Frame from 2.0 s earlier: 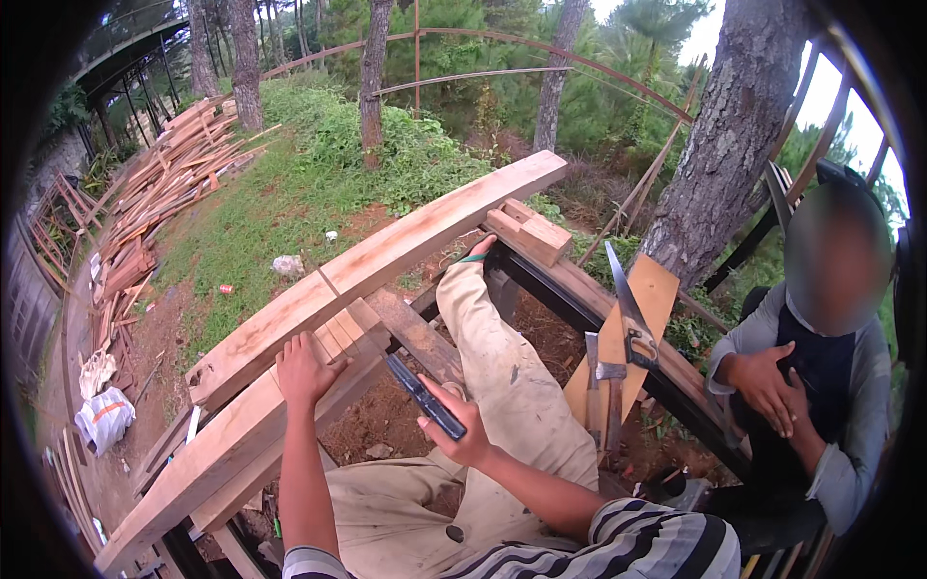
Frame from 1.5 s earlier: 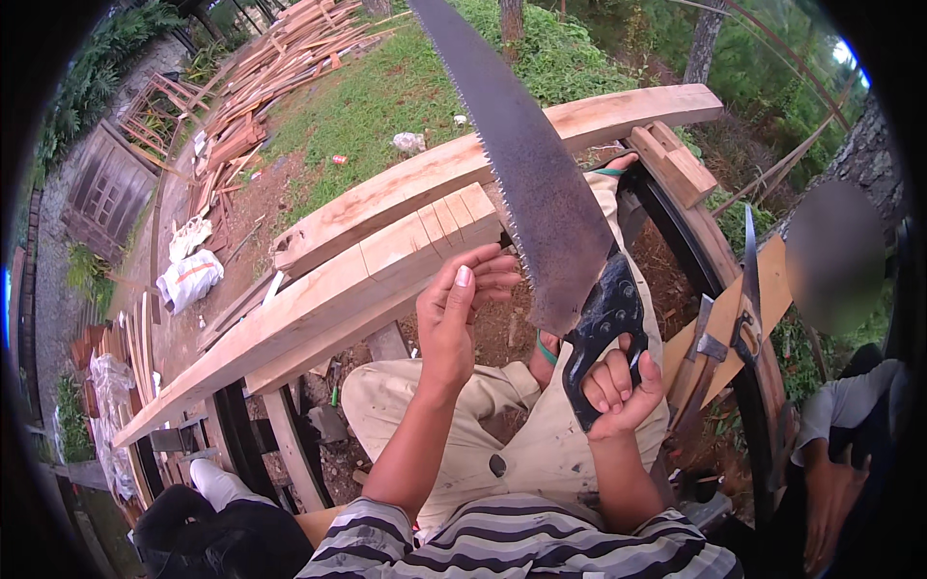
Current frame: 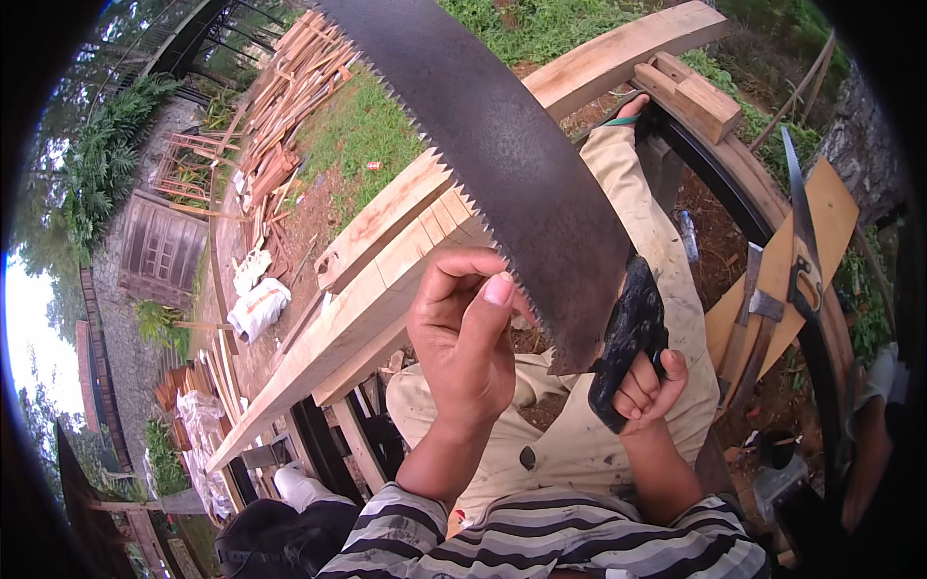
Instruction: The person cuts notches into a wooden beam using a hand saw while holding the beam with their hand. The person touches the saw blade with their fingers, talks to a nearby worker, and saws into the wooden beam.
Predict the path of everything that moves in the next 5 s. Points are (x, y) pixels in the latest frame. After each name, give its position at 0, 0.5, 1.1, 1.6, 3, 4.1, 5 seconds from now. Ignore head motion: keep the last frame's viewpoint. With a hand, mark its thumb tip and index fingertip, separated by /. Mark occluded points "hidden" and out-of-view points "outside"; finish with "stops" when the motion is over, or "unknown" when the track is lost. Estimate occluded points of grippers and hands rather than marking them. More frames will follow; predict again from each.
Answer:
large hand saw with black handle: (524, 181) (550, 177) (698, 161) (736, 170) (484, 199) (482, 199) (448, 199)
left hand: (495, 282)/(491, 260) (547, 288)/(537, 260) (691, 339)/(678, 306) (705, 352)/(698, 317) (470, 197)/(456, 189) (415, 177)/(425, 177) (351, 191)/(360, 190)
right hand: (671, 345)/(657, 386) (648, 335)/(621, 345) (619, 351)/(612, 357) (621, 347)/(617, 352) (601, 327)/(582, 307) (607, 321)/(592, 323) (642, 330)/(621, 356)

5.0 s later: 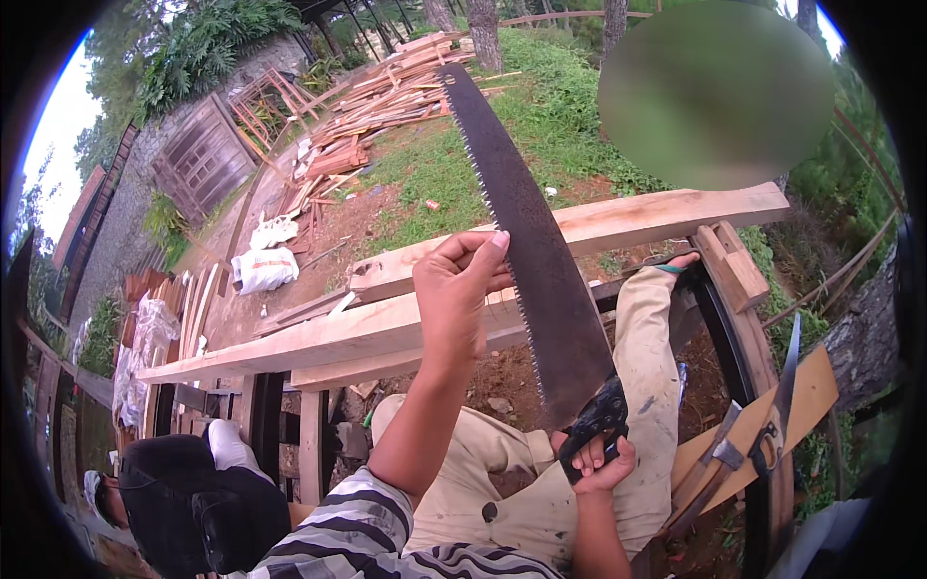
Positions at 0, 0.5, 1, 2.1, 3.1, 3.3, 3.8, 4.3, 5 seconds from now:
large hand saw with black handle: (545, 275) (502, 283) (473, 296) (572, 385) (549, 359) (553, 382) (545, 347) (541, 322) (543, 407)
left hand: (496, 233)/(498, 235) (432, 221)/(437, 234) (365, 224)/(372, 227) (509, 281)/(487, 257) (515, 318)/(492, 275) (513, 316)/(489, 272) (512, 316)/(489, 273) (518, 315)/(496, 271) (503, 315)/(483, 272)
right hand: (629, 436)/(605, 452) (627, 437)/(606, 461) (623, 440)/(605, 463) (584, 521)/(623, 479) (565, 471)/(586, 429) (568, 504)/(592, 461) (564, 465)/(586, 425) (561, 423)/(583, 383) (551, 524)/(576, 485)

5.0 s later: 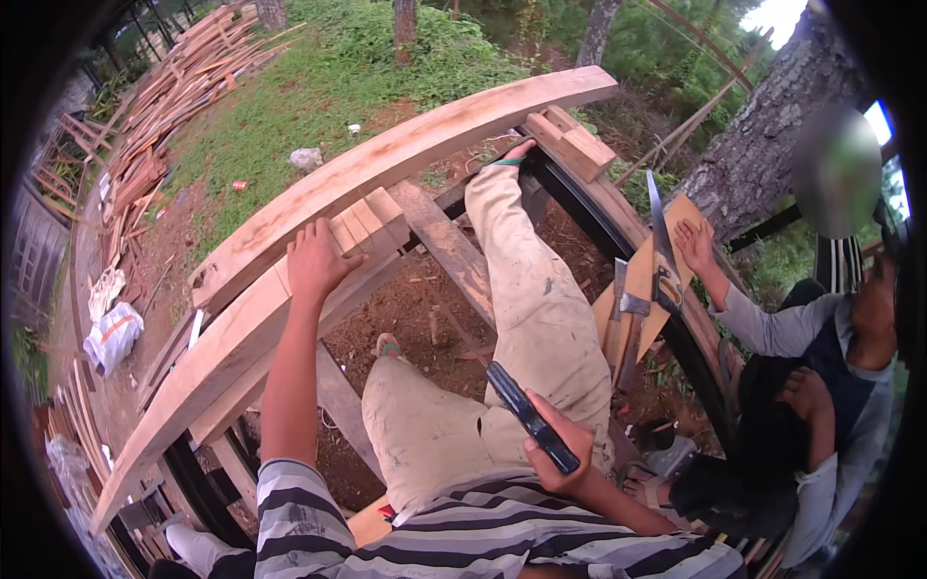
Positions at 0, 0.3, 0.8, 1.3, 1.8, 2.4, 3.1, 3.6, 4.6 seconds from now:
large hand saw with black handle: (456, 330) (406, 229) (439, 297) (442, 292) (442, 294) (439, 294) (439, 294) (437, 295) (452, 290)
right hand: (531, 436)/(533, 389) (466, 326)/(465, 281) (499, 413)/(501, 356) (501, 410)/(504, 353) (500, 411)/(503, 354) (498, 410)/(502, 355) (498, 411)/(502, 354) (495, 410)/(500, 354) (483, 415)/(510, 340)

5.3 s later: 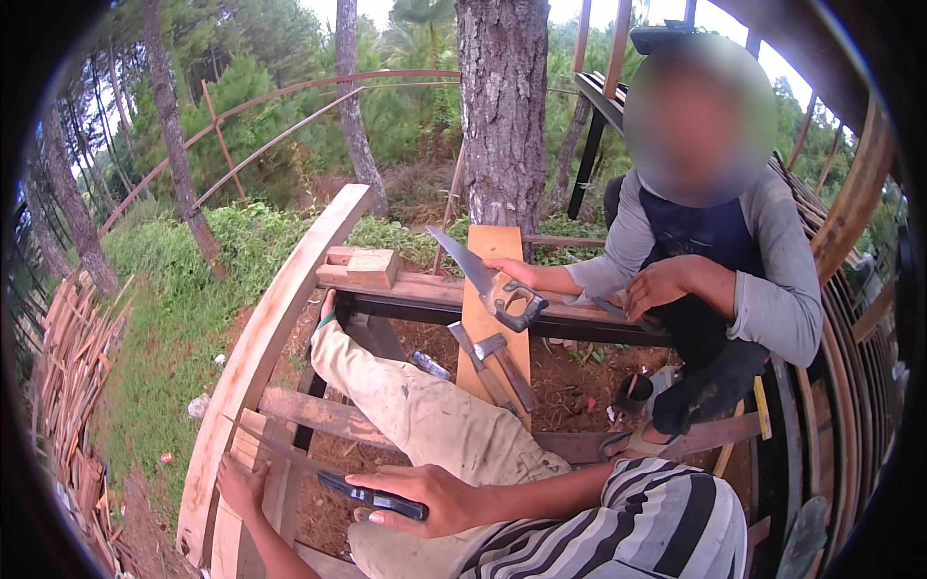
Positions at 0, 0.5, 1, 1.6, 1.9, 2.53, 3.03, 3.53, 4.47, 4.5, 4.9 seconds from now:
large hand saw with black handle: (290, 457) (296, 457) (319, 468) (308, 452) (305, 453) (330, 464) (310, 454) (291, 450) (243, 418) (250, 423) (251, 424)
left hand: (267, 469)/(223, 453) (267, 466)/(223, 451) (271, 435)/(231, 426) (275, 462)/(234, 456) (277, 465)/(235, 456) (277, 461)/(232, 454) (275, 461)/(235, 459) (278, 462)/(237, 458) (282, 458)/(242, 451) stops
right hand: (377, 517)/(350, 474) (391, 517)/(359, 469) (418, 478)/(393, 437) (360, 472)/(339, 444) (424, 491)/(398, 458) (417, 490)/(399, 457) (414, 485)/(392, 454) (395, 475)/(375, 443) (298, 430)/(283, 407) stops

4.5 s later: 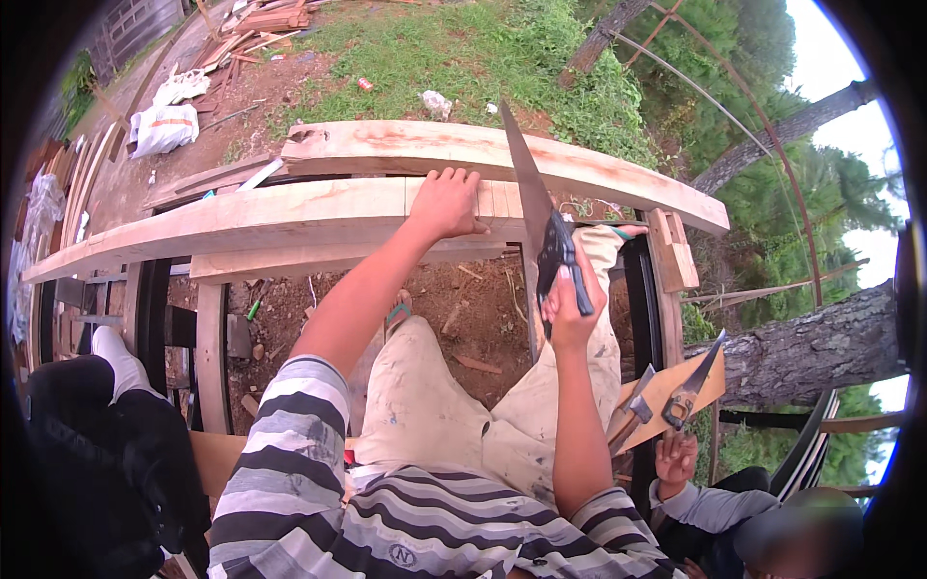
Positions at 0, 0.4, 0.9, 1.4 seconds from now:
large hand saw with black handle: (536, 203) (537, 205) (541, 276) (535, 230)
left hand: (484, 235)/(469, 185) (487, 230)/(472, 181) (481, 232)/(465, 178) (476, 231)/(487, 164)
right hand: (560, 271)/(570, 242) (561, 277)/(570, 247) (562, 387)/(575, 352) (543, 326)/(558, 295)

